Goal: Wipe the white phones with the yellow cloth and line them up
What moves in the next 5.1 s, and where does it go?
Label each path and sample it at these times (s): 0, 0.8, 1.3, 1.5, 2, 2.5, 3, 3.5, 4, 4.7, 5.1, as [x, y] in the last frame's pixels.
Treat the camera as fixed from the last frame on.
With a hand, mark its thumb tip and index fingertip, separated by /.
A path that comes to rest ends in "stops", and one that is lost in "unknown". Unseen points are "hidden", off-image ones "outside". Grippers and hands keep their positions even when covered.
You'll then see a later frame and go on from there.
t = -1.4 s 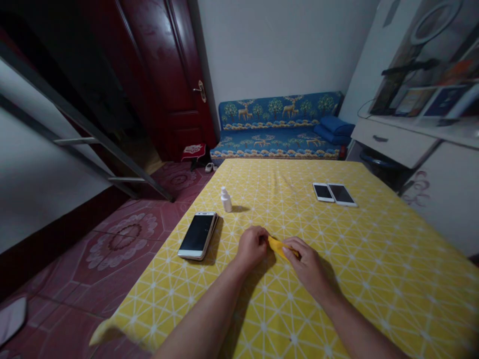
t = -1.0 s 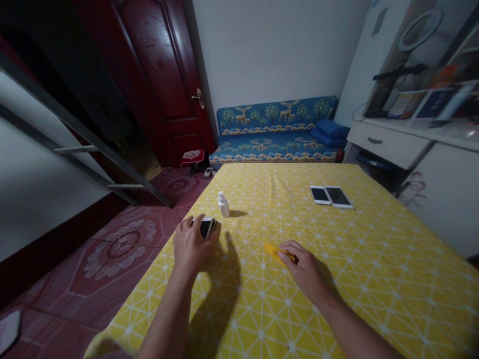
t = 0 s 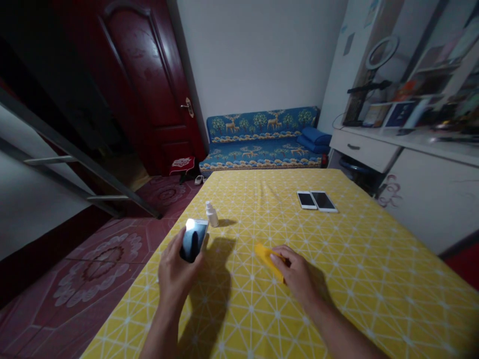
yellow cloth: [269, 260] [296, 244] [291, 245] [292, 245] [301, 237] [289, 243] [284, 241] [281, 238] [280, 248] [280, 270] [273, 240]
white phone with black screen: [192, 241] [272, 257] [272, 259] stops
left hand: [199, 250]/[187, 226] [277, 256]/[265, 241] [258, 244]/[254, 240] [258, 244]/[255, 244] [264, 248]/[257, 242] [272, 273]/[266, 242] [274, 290]/[266, 240] [276, 293]/[266, 238] [276, 291]/[264, 237] [277, 290]/[267, 238] [276, 290]/[268, 238]
right hand: [274, 254]/[271, 257] [298, 238]/[297, 245] [295, 239]/[293, 243] [294, 240]/[293, 241] [307, 236]/[305, 236] [288, 246]/[285, 241] [291, 248]/[279, 243] [292, 245]/[276, 233] [300, 259]/[276, 248] [311, 284]/[278, 275] [291, 244]/[269, 241]

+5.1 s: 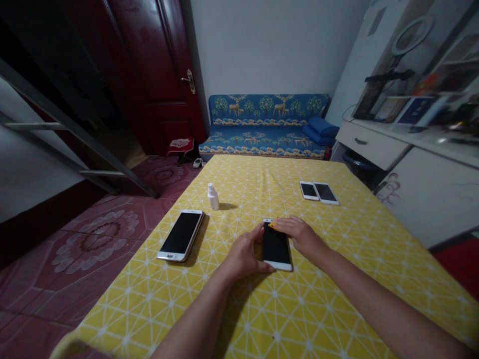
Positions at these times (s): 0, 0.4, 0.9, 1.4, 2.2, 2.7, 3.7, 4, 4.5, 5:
yellow cloth: [273, 226] [268, 230] [273, 262] [267, 233] [262, 228] [262, 255] [269, 268] [275, 264] [279, 230] [259, 222]
left hand: [275, 272]/[270, 224] [276, 273]/[269, 225] [273, 271]/[268, 227] [277, 275]/[268, 225] [276, 273]/[261, 218] [275, 274]/[266, 221] [264, 268]/[269, 228] [267, 269]/[266, 224] [268, 269]/[267, 223] [268, 269]/[265, 220]
right hand: [291, 231]/[270, 227] [283, 238]/[265, 233] [298, 272]/[270, 267] [282, 241]/[264, 238] [278, 236]/[258, 232] [284, 263]/[258, 256] [301, 285]/[266, 268] [307, 286]/[272, 269] [301, 244]/[276, 231] [273, 229]/[256, 225]

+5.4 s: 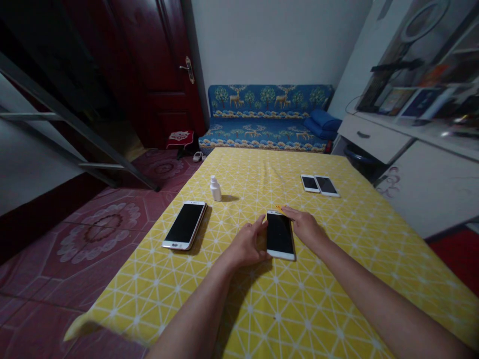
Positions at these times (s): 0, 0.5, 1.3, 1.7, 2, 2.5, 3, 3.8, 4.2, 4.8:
yellow cloth: [281, 209] [288, 221] [293, 260] [294, 260] [288, 241] [277, 227] [281, 231] [287, 237] [287, 236] [285, 244]
left hand: [268, 257]/[267, 213] [270, 257]/[270, 215] [268, 253]/[273, 218] [268, 252]/[279, 225] [274, 251]/[277, 230] [276, 252]/[280, 235] [269, 249]/[267, 214] [264, 247]/[268, 213] stops
right hand: [294, 220]/[277, 209] [300, 231]/[285, 219] [314, 278]/[289, 258] [316, 284]/[290, 260] [309, 257]/[285, 241] [294, 236]/[274, 227] [298, 240]/[278, 228] [315, 254]/[284, 237] [312, 252]/[283, 235] [312, 263]/[281, 245]

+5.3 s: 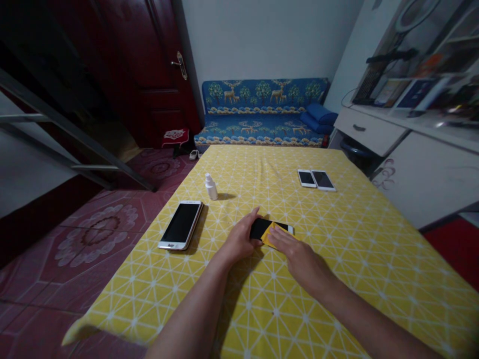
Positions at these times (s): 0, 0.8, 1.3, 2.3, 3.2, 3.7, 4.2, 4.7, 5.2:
yellow cloth: [269, 236] [261, 223] [259, 244] [255, 239] [273, 218] [270, 219] [284, 248] [273, 216] [276, 220]
left hand: [258, 244]/[260, 208] [252, 241]/[263, 210] [250, 242]/[261, 210] [250, 242]/[254, 205] [265, 250]/[267, 222] [276, 259]/[268, 210] stops
right hand: [294, 253]/[263, 235] [278, 232]/[255, 224] [287, 260]/[252, 246] [277, 254]/[247, 242] [287, 229]/[268, 217] [283, 230]/[265, 220] [311, 271]/[281, 246] [287, 226]/[270, 213] [287, 229]/[271, 218]

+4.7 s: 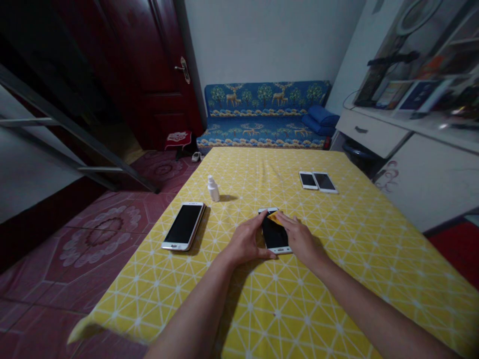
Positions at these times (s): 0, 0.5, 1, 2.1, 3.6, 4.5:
yellow cloth: [275, 217] [278, 222] [286, 243] [279, 237] [278, 221] [279, 220]
white phone with black screen: [275, 231] [276, 231] [270, 226] [267, 227] [263, 230] [258, 223]
left hand: [277, 261]/[270, 211] [278, 260]/[267, 211] [281, 255]/[260, 211] [263, 236]/[263, 212] [260, 229]/[256, 218] [250, 224]/[249, 220]
right hand: [288, 228]/[271, 214] [289, 230]/[273, 220] [302, 259]/[284, 240] [301, 256]/[273, 237] [285, 229]/[276, 215] [290, 232]/[279, 217]

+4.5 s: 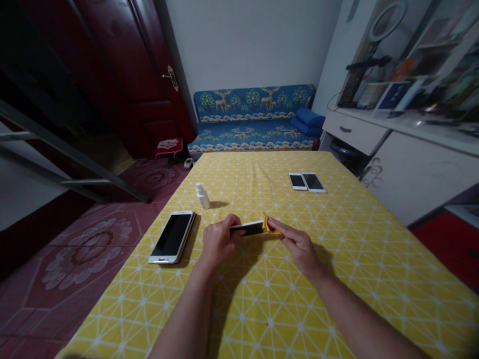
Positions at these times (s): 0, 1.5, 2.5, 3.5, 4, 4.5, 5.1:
yellow cloth: [268, 224] [254, 230] [264, 260] [272, 251] stops
white phone with black screen: [249, 228] [243, 226] [252, 221] [348, 179] [329, 183] stops
left hand: [240, 231]/[239, 226] [245, 220]/[245, 222] [253, 220]/[252, 217] [272, 234]/[275, 233] [272, 234]/[275, 232] [271, 236]/[275, 234] [266, 231]/[269, 229]
right hand: [279, 235]/[268, 221] [273, 245]/[256, 232] [267, 239]/[264, 239] [352, 186]/[353, 188] [339, 185]/[341, 188] [337, 193]/[345, 188] [286, 222]/[285, 215]

